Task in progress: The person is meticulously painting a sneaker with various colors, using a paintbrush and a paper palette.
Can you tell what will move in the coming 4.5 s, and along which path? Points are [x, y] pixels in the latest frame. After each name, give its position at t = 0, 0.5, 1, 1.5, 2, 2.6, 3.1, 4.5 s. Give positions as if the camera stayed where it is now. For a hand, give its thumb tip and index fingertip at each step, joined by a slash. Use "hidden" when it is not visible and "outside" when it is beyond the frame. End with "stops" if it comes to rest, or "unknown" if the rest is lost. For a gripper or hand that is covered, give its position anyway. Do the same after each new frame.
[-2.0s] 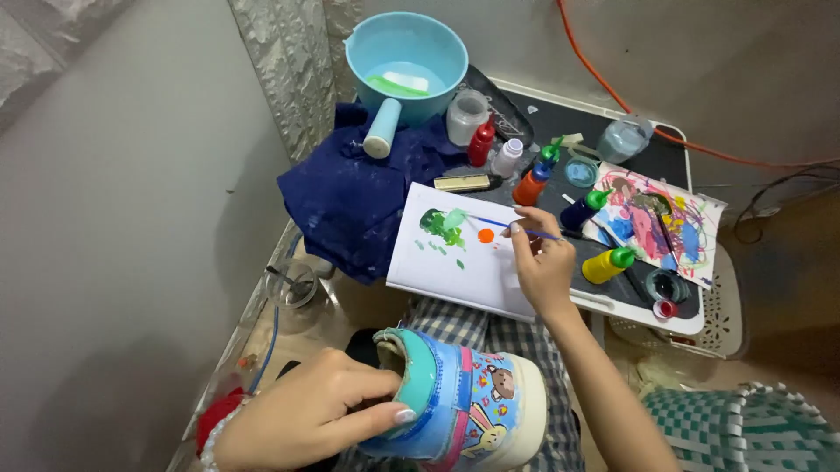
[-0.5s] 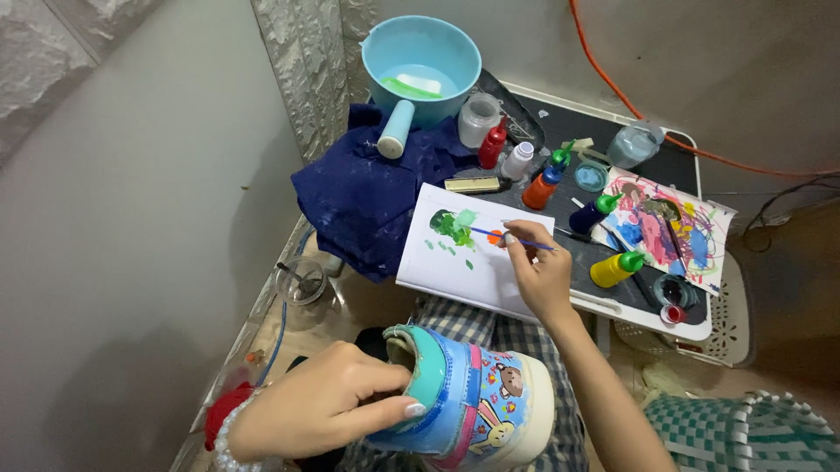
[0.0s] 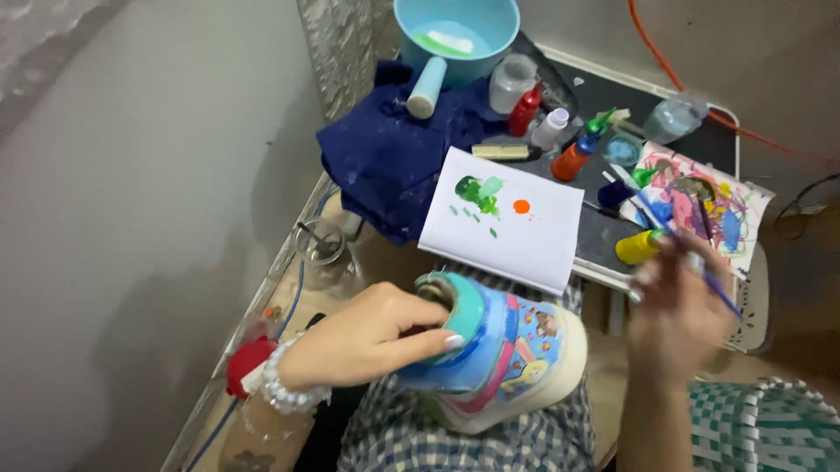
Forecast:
colorful painted sneaker: [499, 351] [498, 336] stops
thin blue paintbrush: [676, 240] [601, 416] [581, 414] [570, 405] [568, 406] [562, 418] [560, 428] [545, 452]
left hand: [460, 338]/[405, 345] [465, 306]/[412, 322] stops
right hand: [684, 254]/[682, 239] [609, 440]/[610, 425] [594, 434]/[599, 420] [582, 427]/[588, 419] [577, 426]/[585, 418] [573, 432]/[578, 426] [572, 437]/[569, 433] [558, 458]/[543, 457]

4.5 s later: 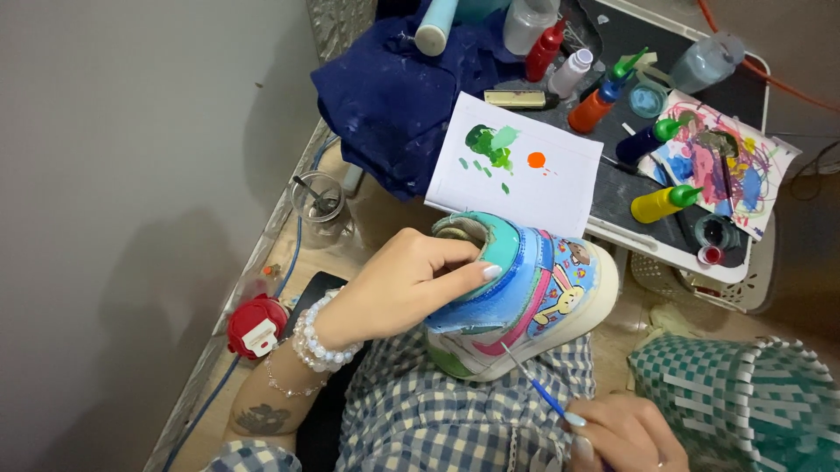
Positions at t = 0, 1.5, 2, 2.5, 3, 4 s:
colorful painted sneaker: [522, 296] [522, 296] [521, 297] [519, 298] [508, 282] [507, 276]
thin blue paintbrush: [562, 413] [575, 388] [589, 378] [602, 365] [623, 383] [555, 384]
left hand: [492, 267]/[434, 287] [493, 268]/[432, 286] [494, 269]/[433, 287] [493, 272]/[432, 289] [483, 239]/[434, 267] [478, 227]/[429, 255]
right hand: [577, 419]/[559, 416] [590, 392]/[571, 388] [600, 386]/[591, 380] [610, 375]/[605, 369] [616, 410]/[628, 393] [553, 398]/[554, 374]

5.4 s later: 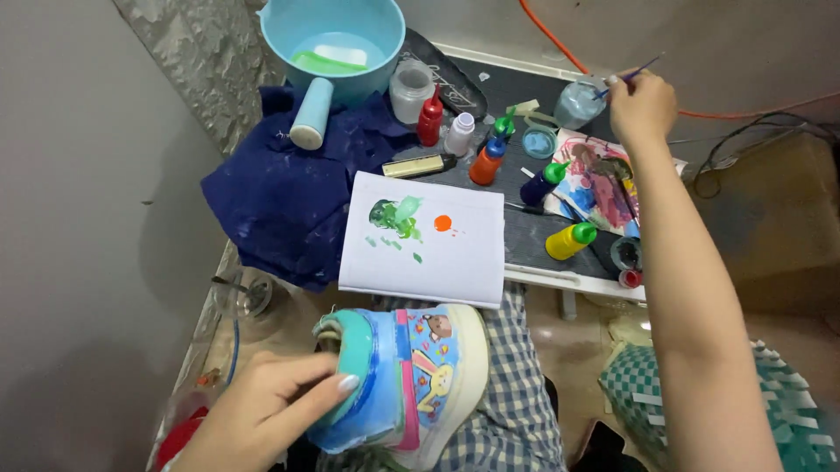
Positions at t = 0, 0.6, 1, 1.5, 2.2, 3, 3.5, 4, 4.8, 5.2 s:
colorful painted sneaker: [398, 380] [409, 407] [407, 403] [406, 403] [404, 386] [390, 369] stops
thin blue paintbrush: [625, 79] [504, 197] [459, 188] [460, 189] [574, 236] [479, 460] stops
left hand: [348, 375]/[305, 410] [362, 430]/[311, 451] [362, 422]/[307, 446] [361, 418]/[307, 445] [361, 373]/[305, 404] [347, 332]/[296, 371] [349, 334]/[298, 371] stops
right hand: [613, 77]/[609, 97] [481, 193]/[469, 196] [465, 182]/[452, 202] [462, 185]/[453, 203] [586, 245]/[577, 225] outside/[480, 457] [472, 467]/[471, 446] [474, 471]/[469, 453] outside/[474, 457] outside/[477, 459]

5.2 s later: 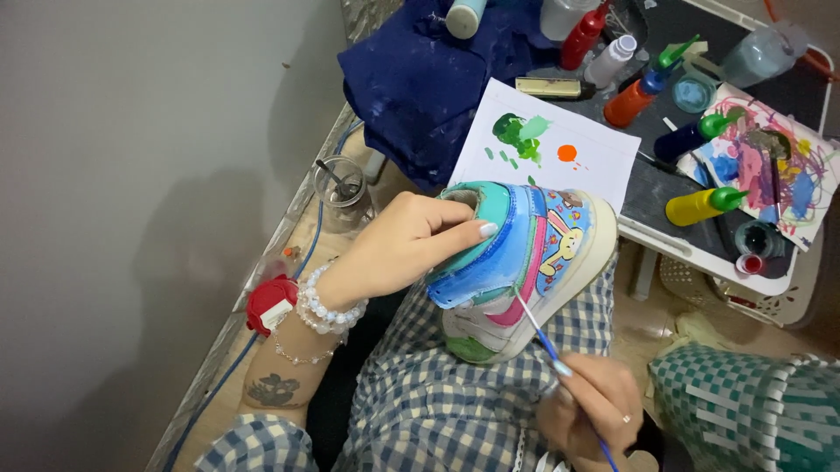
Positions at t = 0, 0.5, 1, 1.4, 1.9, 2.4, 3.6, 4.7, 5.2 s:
thin blue paintbrush: [567, 376] [559, 377] [554, 380] [555, 381] [564, 375] [565, 376] [573, 383] [739, 361] outside
left hand: [489, 225]/[432, 246] [490, 227]/[431, 248] [490, 224]/[428, 246] [490, 226]/[431, 246] [490, 229]/[431, 250] [492, 229]/[435, 253] [492, 229]/[434, 251] [488, 228]/[437, 251] [475, 241]/[449, 266]
right hand: [568, 391]/[566, 374] [556, 387]/[552, 368] [551, 388]/[548, 372] [557, 395]/[552, 377] [568, 386]/[560, 367] [568, 384]/[558, 370] [581, 391]/[572, 376] [797, 404]/[800, 392] outside

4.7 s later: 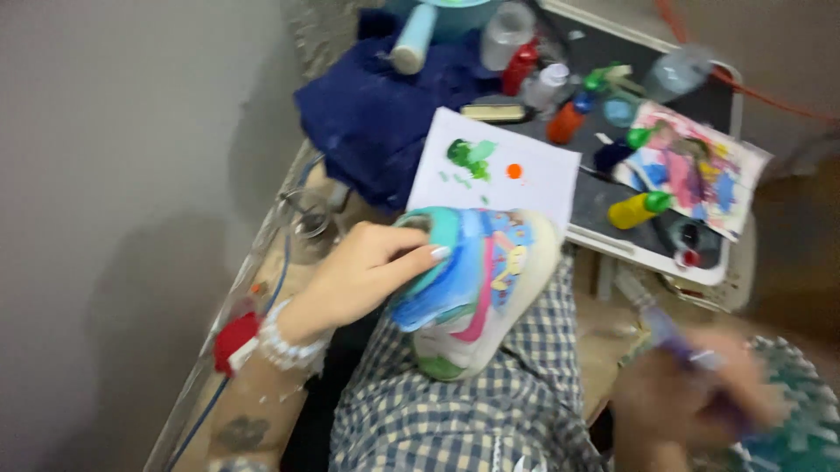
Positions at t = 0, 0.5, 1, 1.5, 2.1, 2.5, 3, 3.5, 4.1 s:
colorful painted sneaker: [475, 286] [469, 286] [485, 305] [490, 314] [492, 307] stops
thin blue paintbrush: [682, 351] [770, 63] [788, 30] [548, 146] [543, 146] [556, 149] [556, 150] [556, 151] [569, 152]
left hand: [443, 249]/[398, 275] [434, 263]/[412, 289] [444, 325]/[404, 329] [454, 332]/[413, 339] [453, 325]/[410, 330] [452, 325]/[411, 330] [453, 324]/[412, 328] [455, 319]/[414, 328] [457, 311]/[415, 318]
right hand: [735, 384]/[734, 373] [783, 55]/[762, 59] [800, 21]/[793, 27] [550, 139]/[533, 162] [542, 139]/[528, 152] [553, 142]/[535, 155] [551, 142]/[535, 154] [552, 146]/[535, 159] [568, 150]/[559, 150]

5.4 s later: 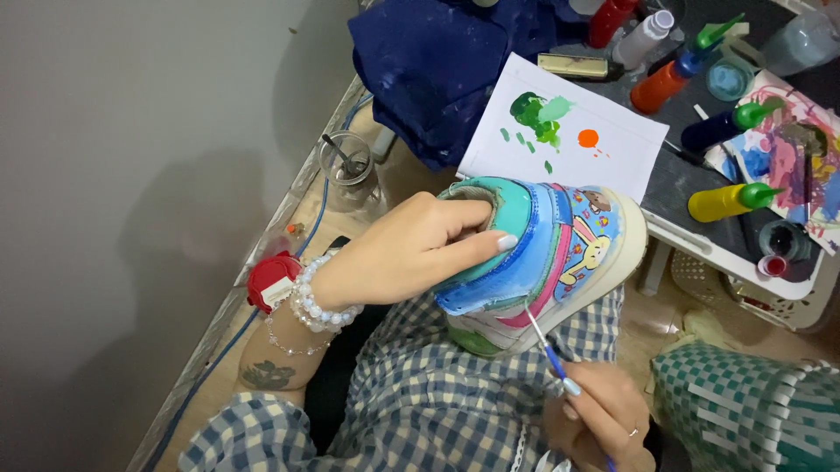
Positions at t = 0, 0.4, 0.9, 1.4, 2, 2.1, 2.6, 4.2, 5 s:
colorful painted sneaker: [541, 262] [540, 263] [540, 265] [542, 267] [542, 269] [543, 270] [543, 272] [545, 274] [544, 283]
thin blue paintbrush: [568, 388] [561, 389] [546, 390] [558, 390] [581, 387] [580, 394] [557, 388] [573, 391] outside
left hand: [508, 239]/[451, 253] [507, 240]/[450, 254] [510, 242]/[451, 256] [511, 246]/[453, 258] [510, 248]/[454, 262] [510, 248]/[454, 262] [512, 249]/[455, 263] [514, 252]/[458, 264] [509, 261]/[461, 274]
right hand: [566, 403]/[572, 385] [557, 403]/[561, 385] [545, 403]/[544, 383] [560, 403]/[554, 390] [582, 402]/[577, 383] [589, 412]/[580, 393] [565, 406]/[554, 388] [581, 401]/[568, 388] outside

